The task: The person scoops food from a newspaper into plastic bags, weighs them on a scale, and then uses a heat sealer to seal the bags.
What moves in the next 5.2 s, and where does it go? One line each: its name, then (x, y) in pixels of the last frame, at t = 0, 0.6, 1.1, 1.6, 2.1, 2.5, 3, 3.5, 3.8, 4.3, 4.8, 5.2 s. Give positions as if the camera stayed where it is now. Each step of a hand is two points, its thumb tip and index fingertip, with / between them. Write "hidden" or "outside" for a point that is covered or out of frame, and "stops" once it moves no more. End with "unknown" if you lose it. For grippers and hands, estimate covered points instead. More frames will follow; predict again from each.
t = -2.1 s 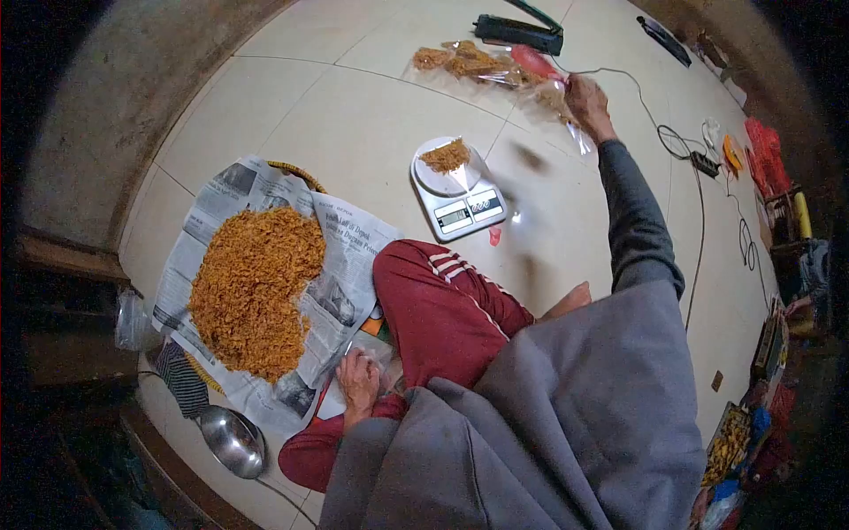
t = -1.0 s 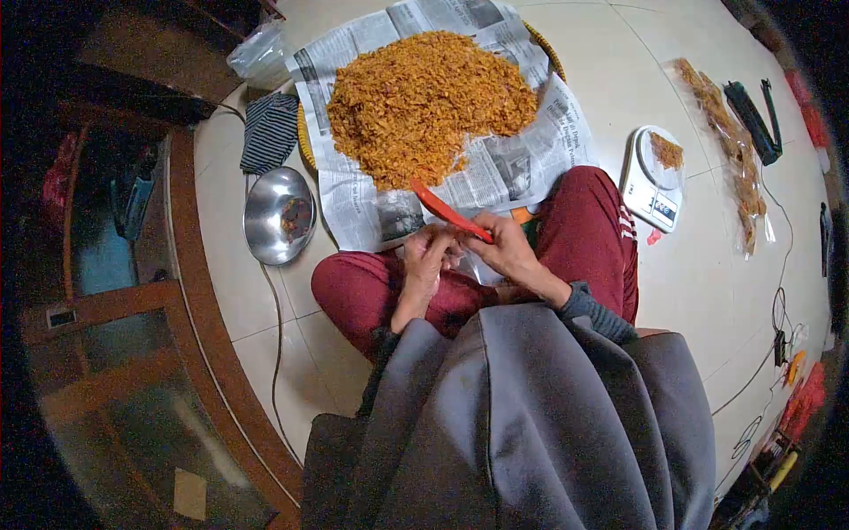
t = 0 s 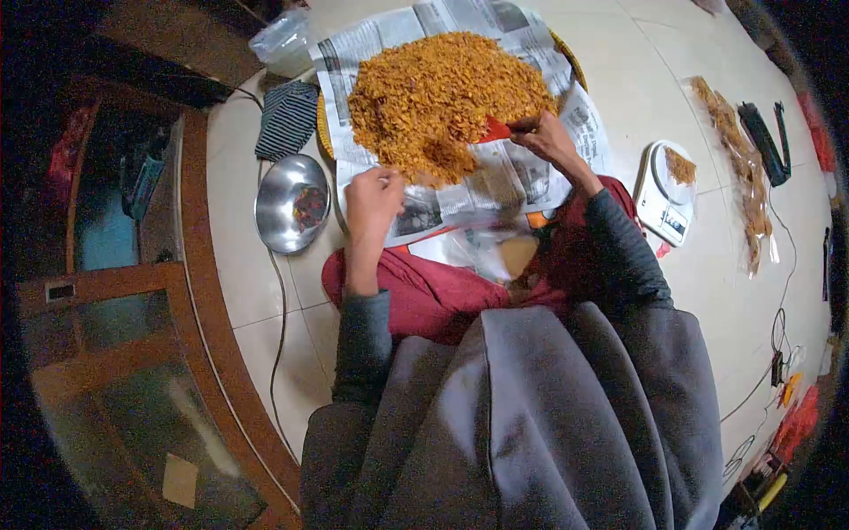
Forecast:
red plastic rice spoon: (501, 129) (459, 91) (530, 130) (655, 202) (775, 197) (584, 157) (458, 214) (454, 208) (462, 209) (461, 186) (453, 205) (510, 129)
small clear plastic bag: (679, 167) (679, 167) (679, 167) (679, 167) (773, 227) hidden hidden hidden hidden hidden hidden hidden
small clear plastic bag: (419, 192) (444, 148) (484, 150) (647, 133) (671, 168) stops
small clear plastic bag: hidden hidden hidden hidden hidden hidden hidden hidden hidden (482, 232) (469, 254) (439, 215)
left hand: (395, 176)/(395, 179) (406, 129)/(415, 143) (487, 125)/(483, 121) (652, 124)/(648, 121) (637, 164)/(647, 148) (432, 183)/(429, 175) (424, 225)/(420, 209) (425, 220)/(422, 215) (429, 218)/(422, 206) (466, 225)/(465, 230) (459, 216)/(464, 230) (426, 192)/(430, 188)
right hand: (516, 136)/(518, 126) (495, 118)/(493, 91) (529, 170)/(533, 158) (679, 216)/(681, 196) (780, 226)/(781, 220) (613, 181)/(612, 162) (495, 215)/(483, 200) (497, 221)/(489, 200) (497, 212)/(486, 197) (493, 211)/(488, 202) (484, 229)/(484, 216) (519, 134)/(523, 136)

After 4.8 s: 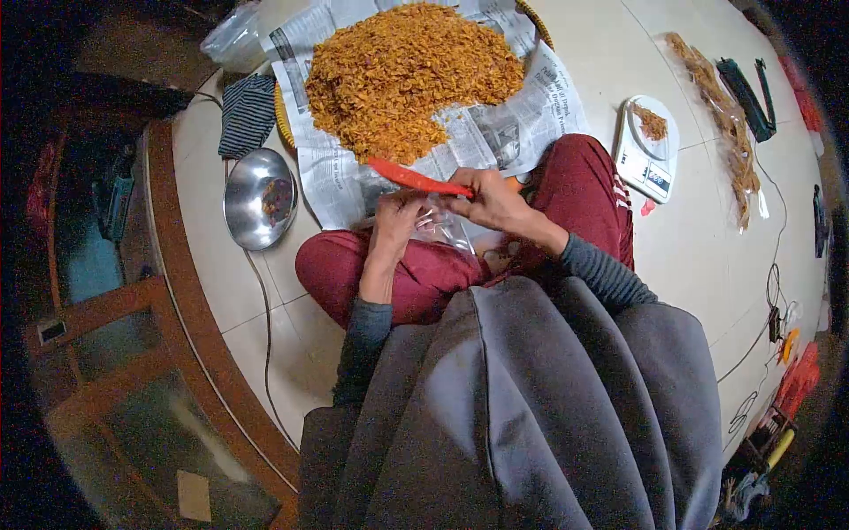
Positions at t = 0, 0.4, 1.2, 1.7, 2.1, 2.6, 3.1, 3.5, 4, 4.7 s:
red plastic rice spoon: (415, 179) (473, 95) (457, 72) (425, 92) (511, 84) (631, 165) (684, 151) (499, 85) (482, 100) (434, 83)
small clear plastic bag: (650, 125) (650, 125) (650, 125) (650, 125) (650, 125) (650, 125) (627, 172) (426, 159) (394, 164) (405, 144)
small clear plastic bag: (442, 228) (405, 192) (427, 121) (405, 124) (459, 107) (635, 84) (666, 131) stops
left hand: (423, 191)/(431, 204) (384, 169)/(389, 165) (403, 92)/(398, 110) (385, 91)/(388, 103) (452, 73)/(449, 74) (639, 71)/(636, 68) (651, 145)/(649, 144) (434, 181)/(432, 154) (394, 188)/(391, 168) (405, 170)/(407, 149)
right hand: (451, 201)/(450, 187) (484, 99)/(488, 101) (499, 67)/(484, 60) (438, 125)/(437, 112) (525, 125)/(532, 106) (660, 176)/(658, 156) (687, 170)/(685, 147) (525, 103)/(536, 90) (510, 106)/(507, 99) (484, 74)/(459, 61)

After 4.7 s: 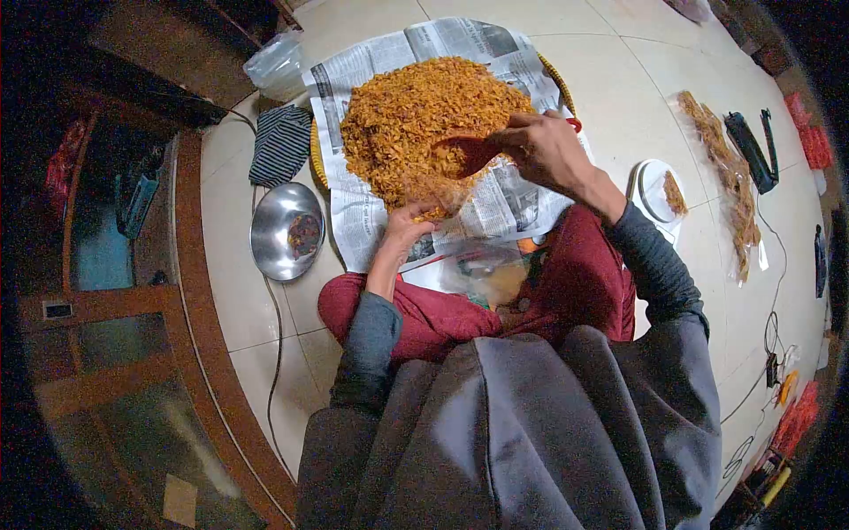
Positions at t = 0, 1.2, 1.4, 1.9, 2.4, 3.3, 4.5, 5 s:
red plastic rice spoon: (472, 152) (467, 145) (460, 145) (475, 142) (463, 148) (470, 149) (613, 186) (672, 229)
small clear plastic bag: (432, 199) (421, 191) (424, 191) (418, 195) (422, 199) (422, 189) (526, 152) (674, 172)
small clear plastic bag: (673, 193) (673, 193) (673, 193) (673, 193) (673, 193) (673, 193) (673, 193) (686, 215)
left hand: (434, 226)/(436, 206) (414, 214)/(421, 192) (413, 215)/(423, 198) (405, 221)/(414, 207) (405, 224)/(415, 210) (406, 209)/(412, 196) (541, 148)/(533, 149) (675, 175)/(673, 169)
right hand: (517, 148)/(496, 134) (503, 148)/(496, 134) (497, 147)/(487, 135) (510, 151)/(506, 139) (506, 153)/(503, 143) (512, 153)/(503, 141) (634, 221)/(643, 195) (691, 253)/(693, 239)

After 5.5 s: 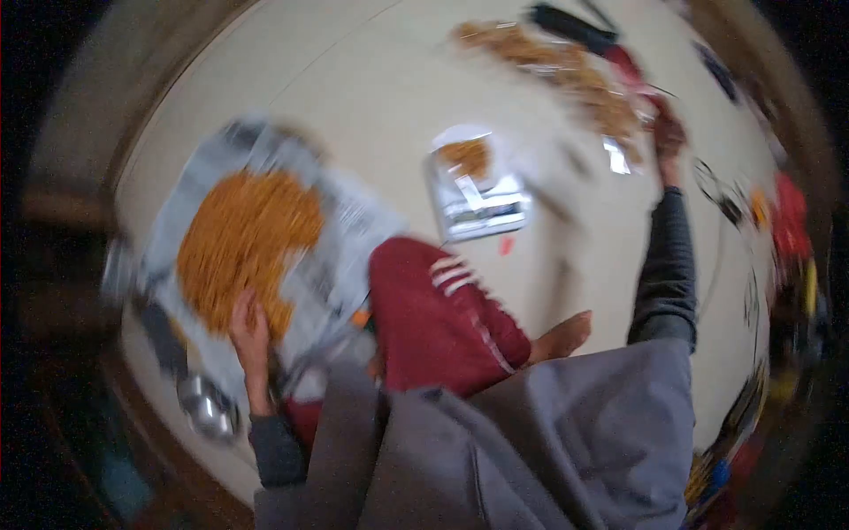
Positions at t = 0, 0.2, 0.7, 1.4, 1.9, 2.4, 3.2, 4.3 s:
red plastic rice spoon: (630, 73) (598, 65) (306, 311) (281, 376) (277, 382) (274, 259) (237, 284) (430, 206)
small clear plastic bag: hidden hidden hidden hidden (331, 390) (261, 383) (259, 318) (314, 218)
left hand: (262, 299)/(256, 282) (254, 408)/(251, 405) (315, 391)/(301, 385) (293, 388)/(274, 374) (284, 392)/(298, 396) (223, 400)/(215, 386) (220, 326)/(228, 340) (275, 219)/(277, 216)
right hand: (654, 112)/(654, 96) (625, 100)/(615, 87) (345, 319)/(324, 305) (308, 359)/(290, 357) (305, 395)/(303, 383) (279, 254)/(285, 249) (259, 281)/(256, 266) (475, 220)/(462, 187)

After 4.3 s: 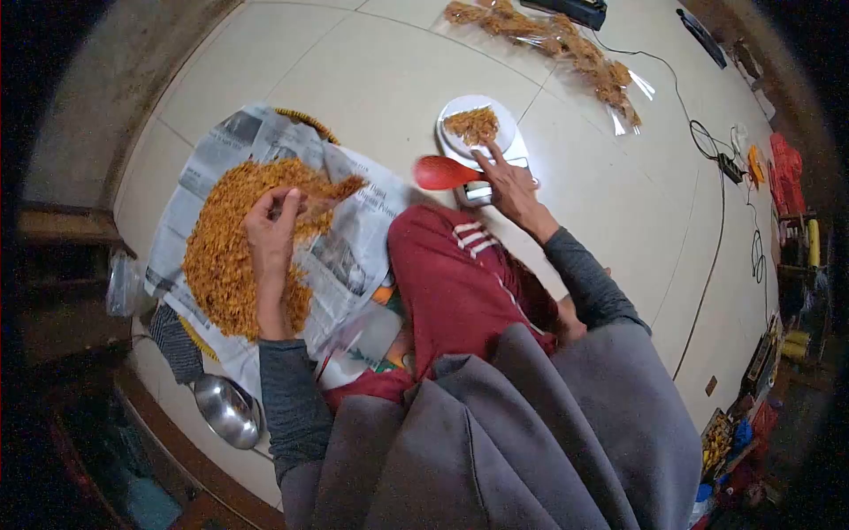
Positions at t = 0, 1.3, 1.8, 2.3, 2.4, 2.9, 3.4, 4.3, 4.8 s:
red plastic rice spoon: (446, 172) (294, 235) (295, 253) (298, 271) (300, 270) (306, 255) outside (312, 348) (288, 269)
small clear plastic bag: (472, 127) (320, 273) (325, 297) (332, 308) (337, 311) (355, 306) (455, 9) hidden hidden
small clear plastic bag: (329, 193) (483, 120) stops
small clear plastic bag: hidden hidden hidden hidden hidden hidden hidden (347, 376) (282, 388)
left hand: (293, 192)/(294, 190) (304, 293)/(308, 291) (302, 309)/(305, 300) (287, 323)/(310, 311) (293, 328)/(312, 317) (322, 345)/(316, 329) (332, 333)/(327, 324) (320, 377)/(330, 380) (250, 395)/(249, 389)
right hand: (492, 183)/(476, 150) (312, 285)/(321, 283) (318, 294)/(331, 294) (314, 305)/(327, 312) (318, 305)/(326, 315) (346, 305)/(342, 296) outside (338, 366)/(341, 356) (293, 270)/(300, 261)

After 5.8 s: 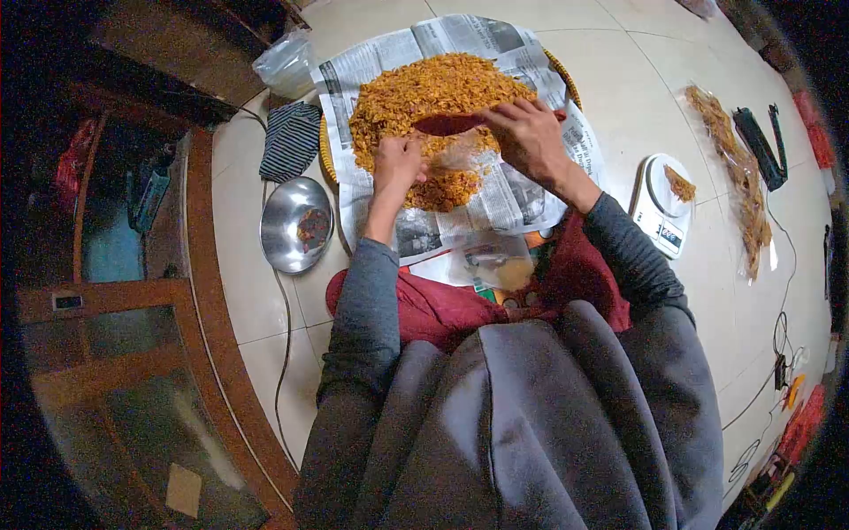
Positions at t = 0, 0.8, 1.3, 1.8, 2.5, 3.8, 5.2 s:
red plastic rice spoon: (454, 123) (622, 173) (665, 223) (749, 139) (461, 253) (469, 163) (402, 158)
small clear plastic bag: (678, 185) (678, 185) (690, 196) (766, 178) hidden hidden hidden
small clear plastic bag: (454, 162) (531, 160) (670, 166) (672, 185) stops
small clear plastic bag: hidden hidden hidden hidden hidden (445, 287) (467, 269)
left hand: (416, 142)/(421, 159) (532, 124)/(528, 126) (674, 159)/(673, 155) (591, 158)/(601, 145) (396, 229)/(396, 220) (425, 263)/(422, 255) (443, 257)/(448, 248)
right hand: (498, 133)/(484, 113) (633, 210)/(642, 184) (690, 239)/(690, 224) (765, 173)/(767, 157) (496, 243)/(480, 227) (490, 194)/(490, 187) (431, 174)/(431, 164)

